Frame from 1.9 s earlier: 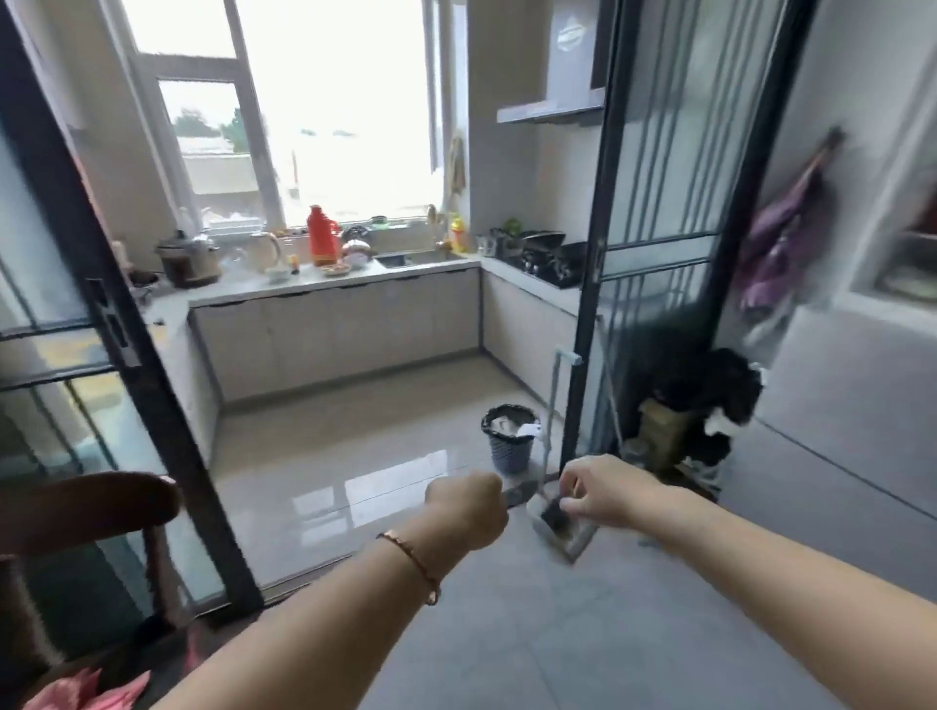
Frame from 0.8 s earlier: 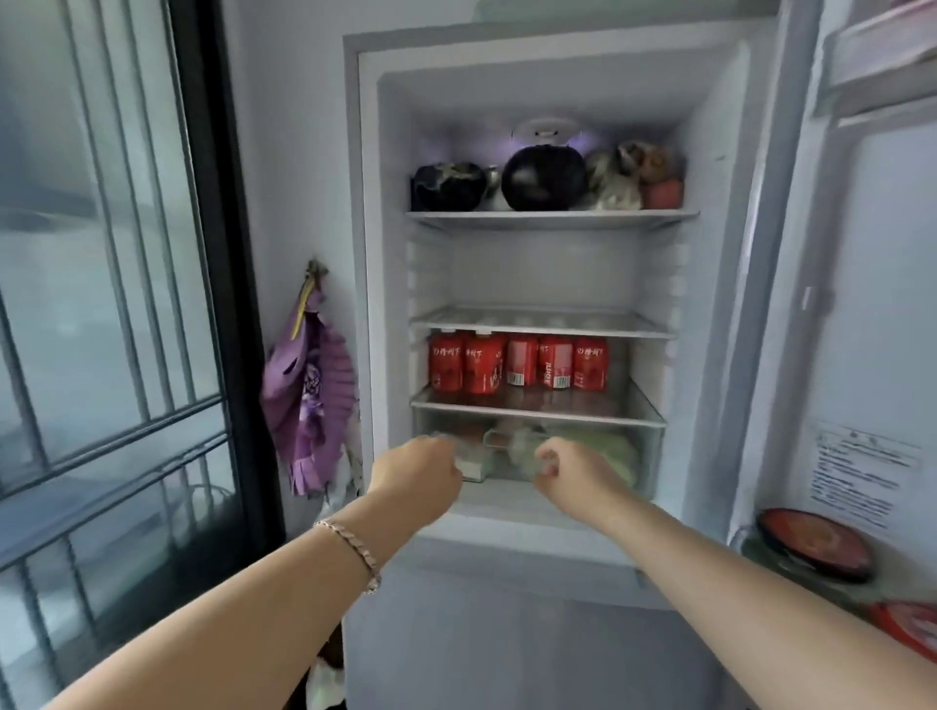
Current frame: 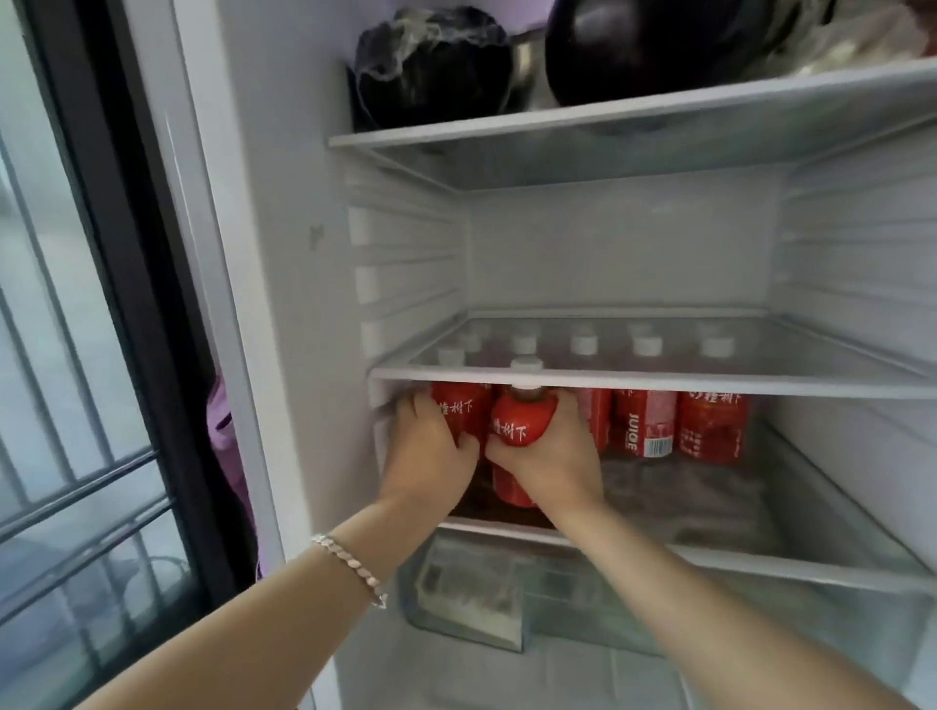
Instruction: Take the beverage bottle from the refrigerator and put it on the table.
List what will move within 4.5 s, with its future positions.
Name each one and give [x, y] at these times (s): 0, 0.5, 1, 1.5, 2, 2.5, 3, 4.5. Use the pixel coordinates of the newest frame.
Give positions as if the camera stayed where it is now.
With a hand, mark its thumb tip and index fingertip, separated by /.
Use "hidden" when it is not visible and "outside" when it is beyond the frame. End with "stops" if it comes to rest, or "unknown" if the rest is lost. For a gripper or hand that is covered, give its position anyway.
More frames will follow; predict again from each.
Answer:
red juice bottle with white cap: [521, 436] [559, 467] [563, 462] [590, 492] [597, 553] [625, 603] [638, 585] outside
red juice bottle with white cap: [460, 410] [486, 414] [484, 468] [479, 494] [483, 621] [496, 649] [518, 631] outside
red juice bottle with white cap: [713, 413] [713, 413] [713, 413] [713, 413] [713, 413] [713, 413] [715, 412] outside
left hand: [464, 432]/[434, 392] [512, 395]/[451, 376] [514, 412]/[496, 405] [495, 423]/[465, 429] [594, 551]/[580, 457] [638, 518]/[587, 519] [657, 497]/[605, 507] outside
right hand: [478, 444]/[533, 398] [511, 471]/[570, 413] [513, 469]/[576, 412] [531, 504]/[605, 428] [562, 611]/[558, 479] [605, 516]/[599, 479] [677, 418]/[732, 385] outside/[375, 648]

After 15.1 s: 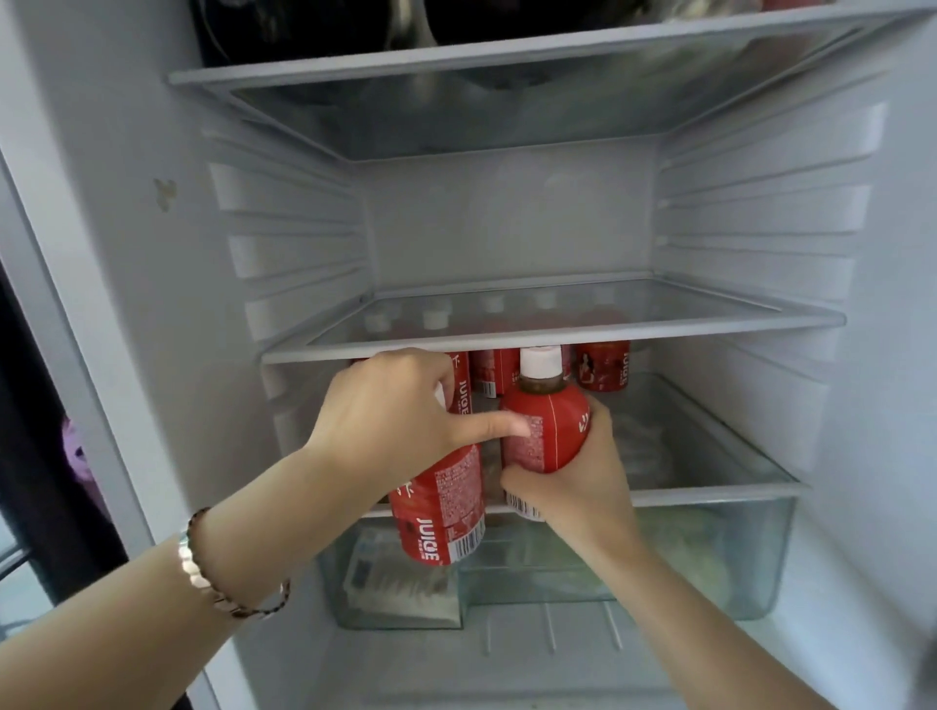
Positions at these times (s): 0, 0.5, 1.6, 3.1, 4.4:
red juice bottle with white cap: [436, 490] [375, 585] [264, 623] hidden hidden
red juice bottle with white cap: [543, 432] [495, 491] [404, 532] hidden hidden
red juice bottle with white cap: [444, 366] [444, 366] [440, 389] hidden hidden
left hand: [531, 435]/[434, 406] [512, 453]/[491, 413] [434, 454]/[396, 462] unknown
right hand: [496, 476]/[552, 388] [496, 558]/[465, 430] [402, 387]/[447, 354] unknown

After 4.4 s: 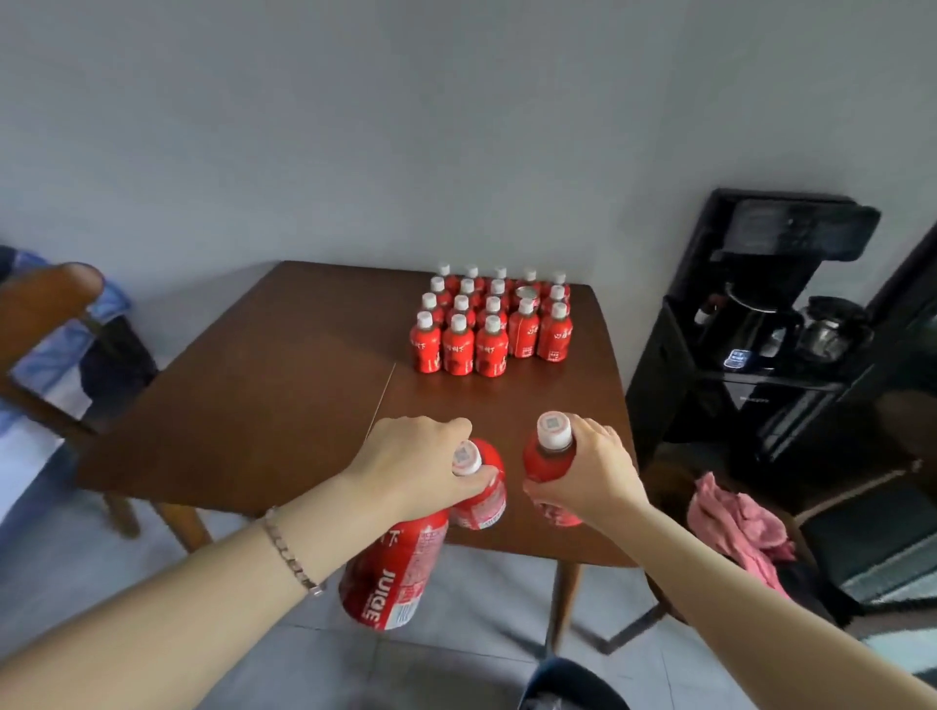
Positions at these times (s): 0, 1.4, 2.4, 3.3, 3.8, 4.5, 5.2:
red juice bottle with white cap: [395, 559] [461, 320] [465, 316] [419, 336] [420, 321] [389, 316] hidden
red juice bottle with white cap: [476, 485] [491, 294] [543, 319] [531, 325] [531, 325] [531, 325] hidden
red juice bottle with white cap: [555, 468] [515, 340] [515, 340] [515, 340] [515, 340] [515, 340] hidden
left hand: [498, 459]/[459, 445] [503, 349]/[482, 342] [480, 336]/[463, 333] [434, 354]/[414, 333] [430, 356]/[424, 329] [516, 377]/[503, 385] unknown
right hand: [520, 482]/[542, 419] [522, 366]/[535, 338] [533, 368]/[577, 357] [412, 376]/[415, 368] [452, 379]/[446, 379] [533, 392]/[548, 391] unknown

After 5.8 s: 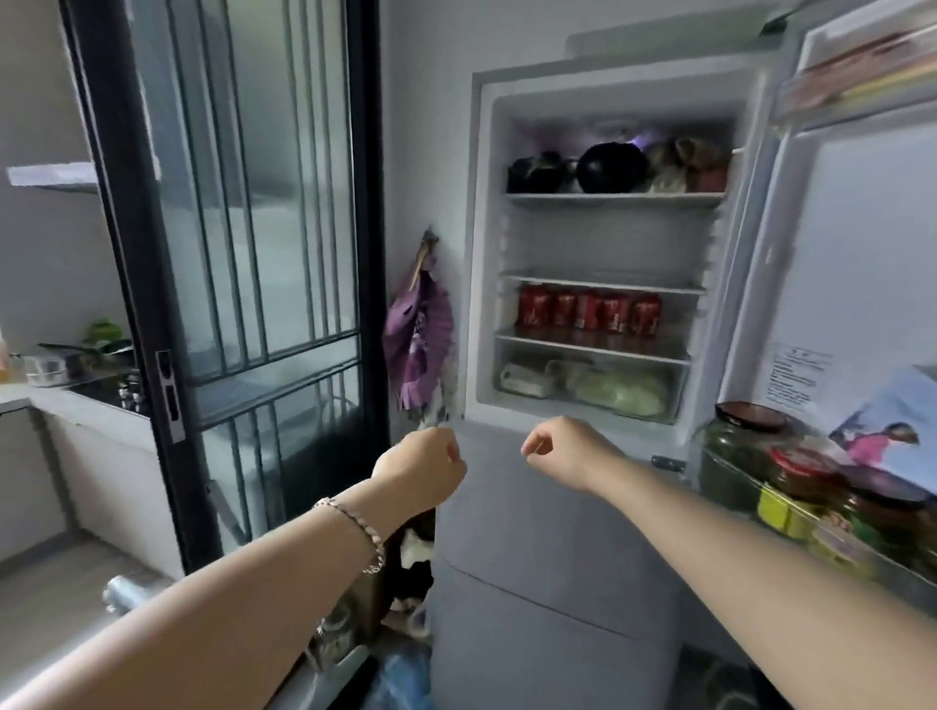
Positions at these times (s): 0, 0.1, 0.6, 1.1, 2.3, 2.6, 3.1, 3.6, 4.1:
red juice bottle with white cap: [534, 306] [534, 306] [534, 306] [542, 302] [564, 315] [574, 331] [584, 335] [582, 339] [578, 330]
red juice bottle with white cap: [644, 315] [644, 315] [644, 315] [644, 315] [644, 315] [644, 315] [650, 319] [641, 318] [622, 322]
left hand: [454, 453]/[455, 463] [477, 414]/[481, 419] [533, 342]/[536, 341] [524, 316]/[529, 315] [578, 297]/[567, 299] [589, 306]/[576, 310] [597, 313]/[587, 320] [599, 326]/[589, 329] [610, 326]/[588, 325]
right hand: [529, 453]/[518, 456] [542, 423]/[535, 429] [568, 347]/[570, 342] [522, 315]/[553, 299] [555, 338]/[561, 309] [615, 325]/[626, 322] [621, 320]/[664, 325] [623, 322]/[652, 316] [600, 329]/[627, 323]

